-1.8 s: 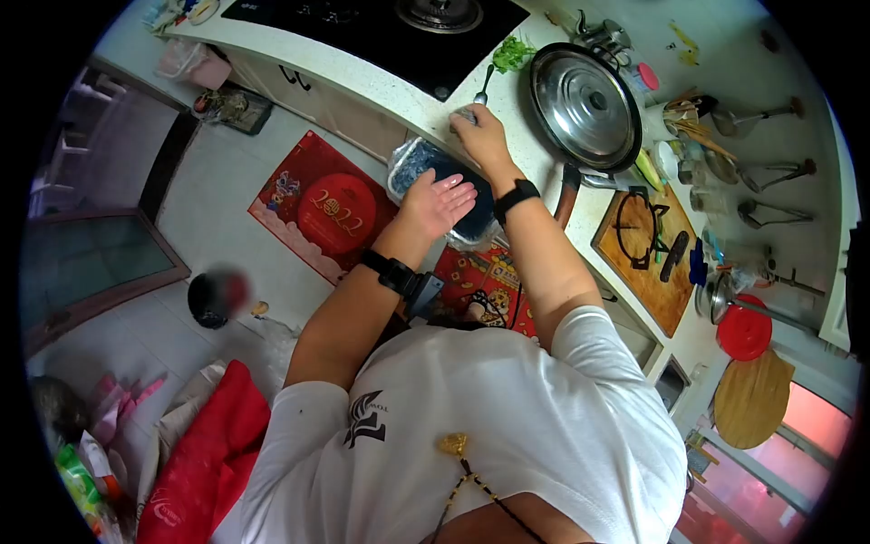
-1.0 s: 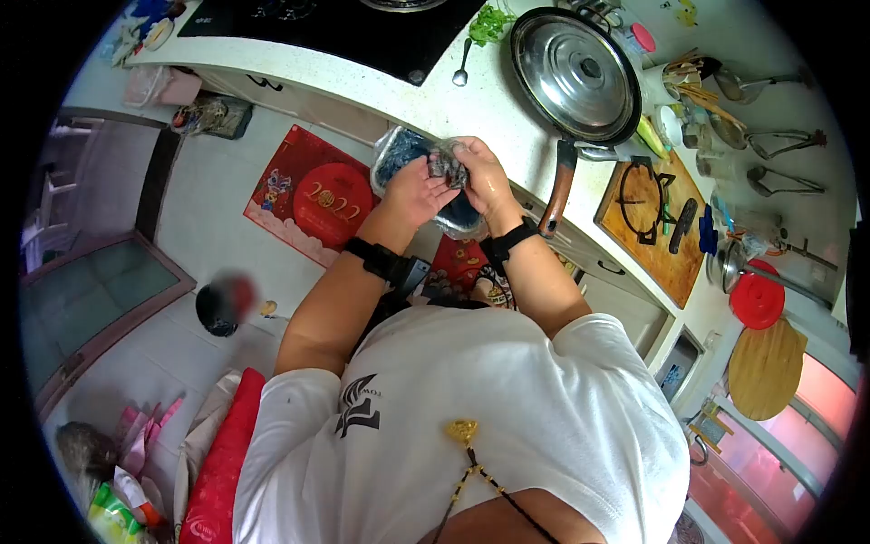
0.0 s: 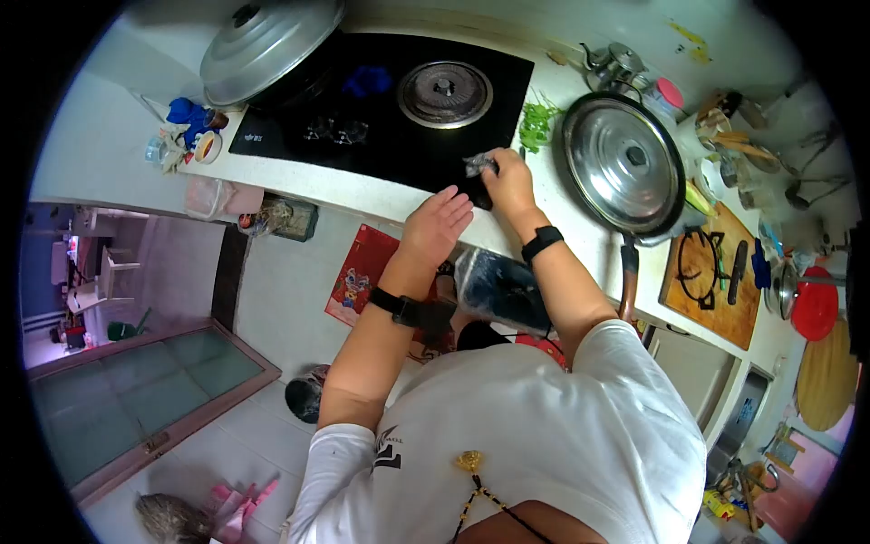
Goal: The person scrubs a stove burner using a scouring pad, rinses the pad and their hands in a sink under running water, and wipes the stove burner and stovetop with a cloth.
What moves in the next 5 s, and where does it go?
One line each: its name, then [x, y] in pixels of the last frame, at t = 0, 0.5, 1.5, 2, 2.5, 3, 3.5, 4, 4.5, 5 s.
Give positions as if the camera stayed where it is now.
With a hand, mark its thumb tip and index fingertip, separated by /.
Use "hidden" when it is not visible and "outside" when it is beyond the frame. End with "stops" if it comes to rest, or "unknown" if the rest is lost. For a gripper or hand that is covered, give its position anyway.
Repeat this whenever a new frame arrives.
gray scouring pad: [478, 165] [466, 114] [422, 121] [397, 104] [390, 95] [406, 63] [416, 68] [442, 52] [426, 59] [416, 55]
left hand: [442, 193]/[455, 190] [402, 134]/[411, 139] [386, 139]/[391, 128] [380, 146]/[386, 125] [372, 149]/[378, 131] [367, 154]/[378, 135] [370, 152]/[379, 134] [369, 150]/[380, 131] [381, 142]/[391, 122] [394, 142]/[400, 125]
right hand: [487, 168]/[487, 157] [468, 125]/[474, 109] [426, 145]/[427, 120] [395, 135]/[390, 111] [390, 123]/[382, 100] [393, 79]/[399, 66] [398, 80]/[405, 76] [420, 66]/[426, 69] [418, 72]/[423, 76] [404, 74]/[410, 74]

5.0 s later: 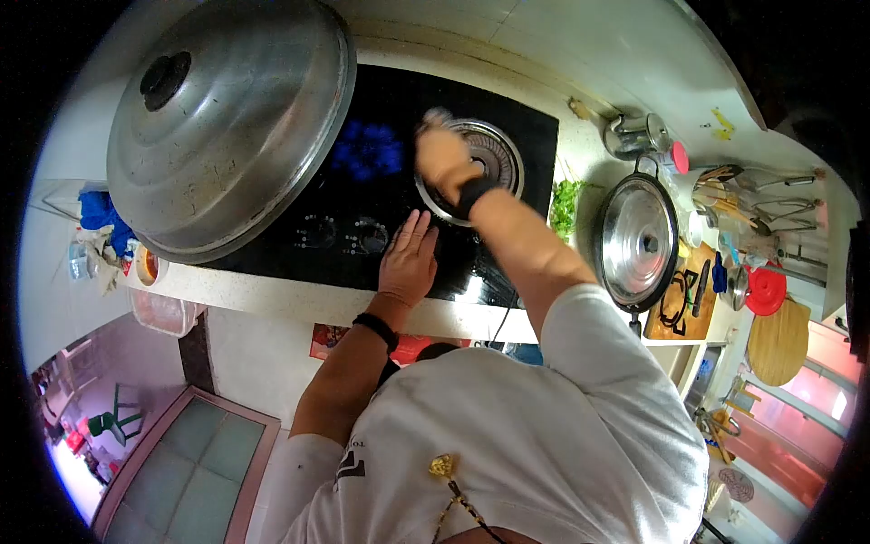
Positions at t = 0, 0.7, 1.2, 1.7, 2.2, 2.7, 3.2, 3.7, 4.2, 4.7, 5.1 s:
gray scouring pad: [435, 118] [427, 135] [506, 132] [462, 113] [439, 118] [478, 116] [519, 166] [520, 187] [509, 145] [465, 124] [459, 123]
right hand: [424, 151]/[425, 143] [442, 127]/[431, 114] [517, 132]/[514, 122] [481, 113]/[473, 104] [462, 115]/[448, 102] [490, 115]/[480, 107] [528, 168]/[526, 158] [532, 186]/[528, 172] [510, 151]/[506, 135] [469, 127]/[466, 110] [459, 126]/[459, 111]

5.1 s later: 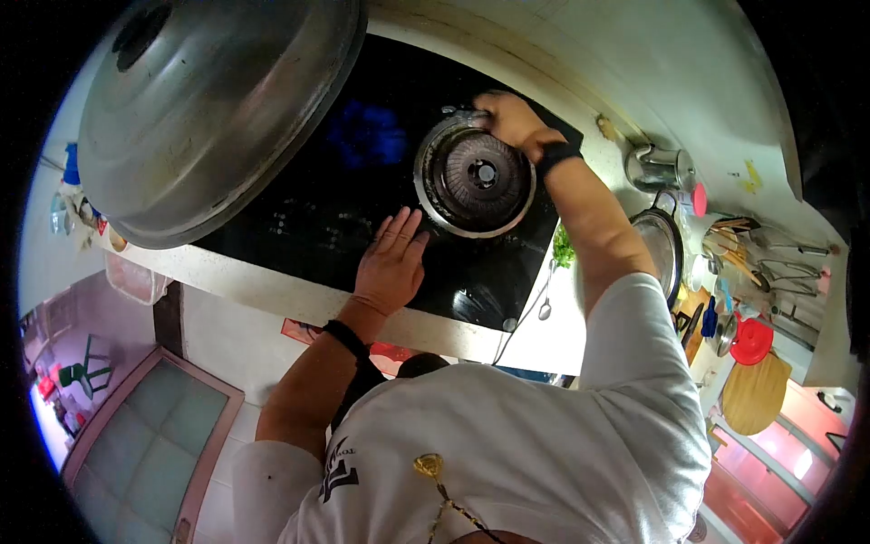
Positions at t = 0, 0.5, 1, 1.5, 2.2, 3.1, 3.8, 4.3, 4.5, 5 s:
gray scouring pad: [476, 120] [469, 120] [508, 133] [525, 193] [527, 156] [484, 121] [468, 119] [436, 131] [444, 117] [402, 180]
right hand: [475, 123]/[477, 106] [471, 125]/[471, 112] [506, 137]/[504, 123] [526, 193]/[530, 183] [528, 164]/[531, 151] [483, 128]/[481, 113] [471, 127]/[466, 116] [447, 126]/[440, 110] [459, 126]/[453, 110] [417, 188]/[411, 176]

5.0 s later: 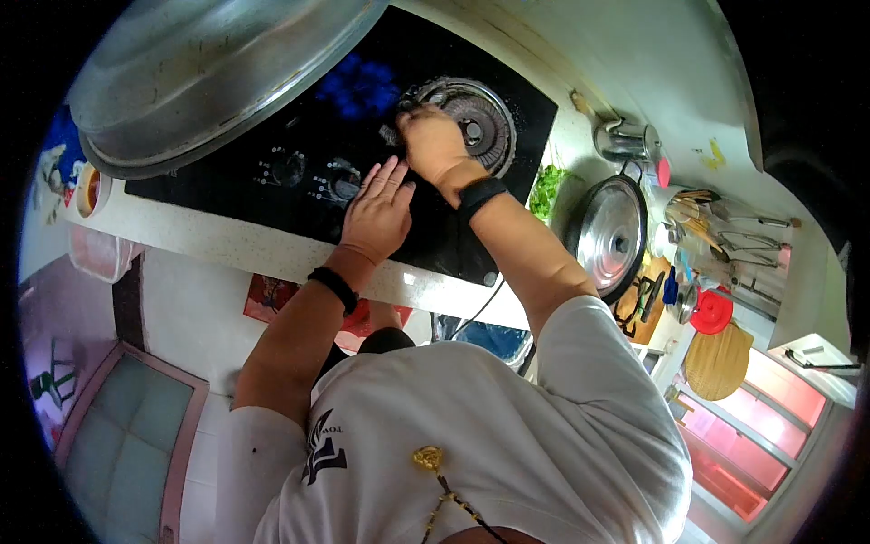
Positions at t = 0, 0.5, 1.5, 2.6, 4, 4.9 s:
gray scouring pad: [394, 131] [404, 152] [453, 208] [501, 156] [508, 130] [448, 189]
right hand: [409, 138]/[404, 127] [420, 157]/[415, 147] [469, 210]/[461, 201] [509, 151]/[509, 136] [509, 128]/[506, 112] [456, 189]/[456, 177]

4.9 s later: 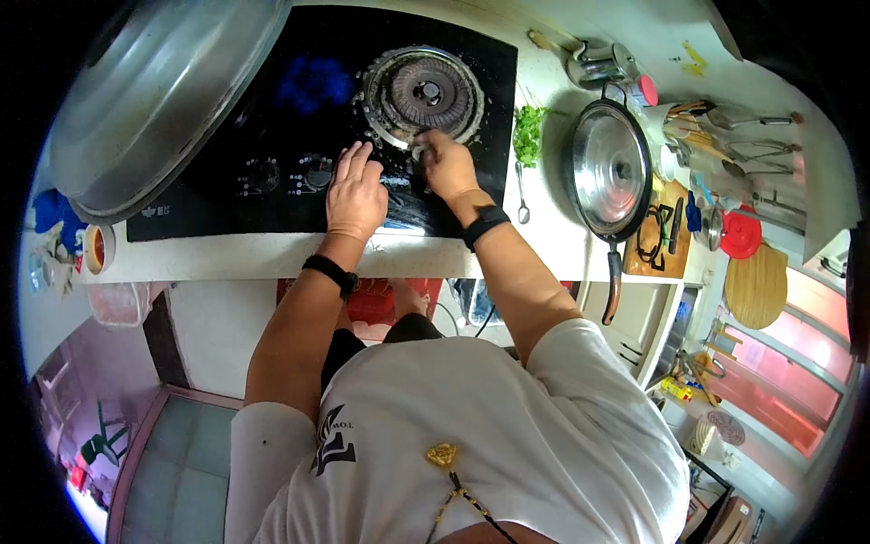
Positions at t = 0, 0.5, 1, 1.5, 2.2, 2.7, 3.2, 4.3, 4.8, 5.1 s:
gray scouring pad: [421, 152] [425, 147] [375, 123] [377, 66] [394, 132] [376, 63] [385, 123] [369, 113] [368, 103] [368, 104]
right hand: [429, 150]/[427, 139] [434, 148]/[436, 145] [383, 123]/[387, 112] [365, 89]/[366, 78] [397, 152]/[393, 143] [366, 81]/[367, 74] [389, 145]/[382, 135] [369, 146]/[370, 104] [349, 149]/[363, 104] [344, 150]/[362, 103]

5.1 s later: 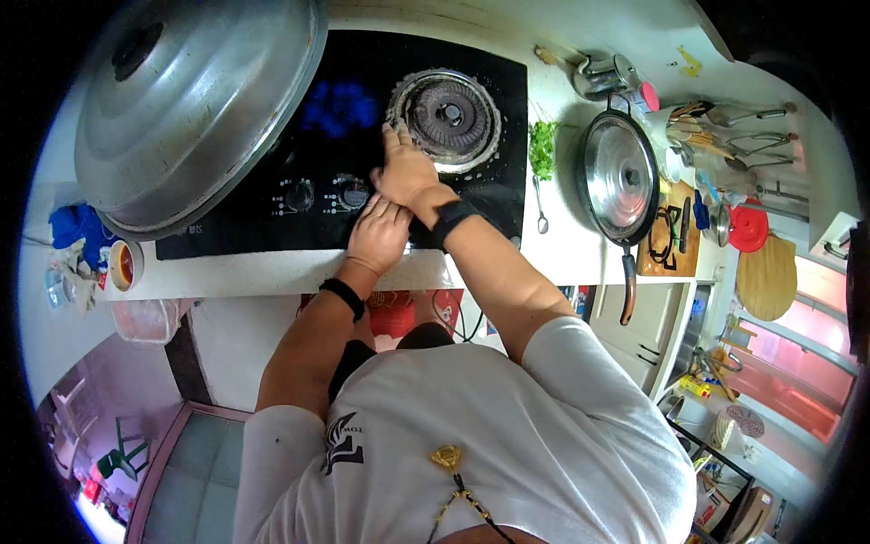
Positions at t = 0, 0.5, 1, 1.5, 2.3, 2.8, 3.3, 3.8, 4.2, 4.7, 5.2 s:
gray scouring pad: [396, 126] [396, 103] [481, 159] [468, 163] [479, 174] [519, 281] [552, 307] [588, 335] [665, 356] [711, 353] [706, 339]
left hand: [401, 222]/[405, 207] [405, 216]/[408, 206] [403, 217]/[404, 211] [401, 215]/[404, 208] [402, 219]/[404, 210] [414, 224]/[418, 216] [529, 320]/[530, 315] [553, 334]/[550, 334] [652, 350]/[650, 351] [710, 337]/[703, 343] [710, 336]/[707, 337]
right hand: [376, 170]/[390, 125] [369, 135]/[388, 96] [481, 185]/[469, 160] [471, 175]/[469, 168] [482, 180]/[478, 172] [522, 284]/[525, 279] [556, 296]/[557, 288] [596, 324]/[590, 323] [672, 353]/[671, 350] [719, 359]/[716, 346] [715, 362]/[711, 358]

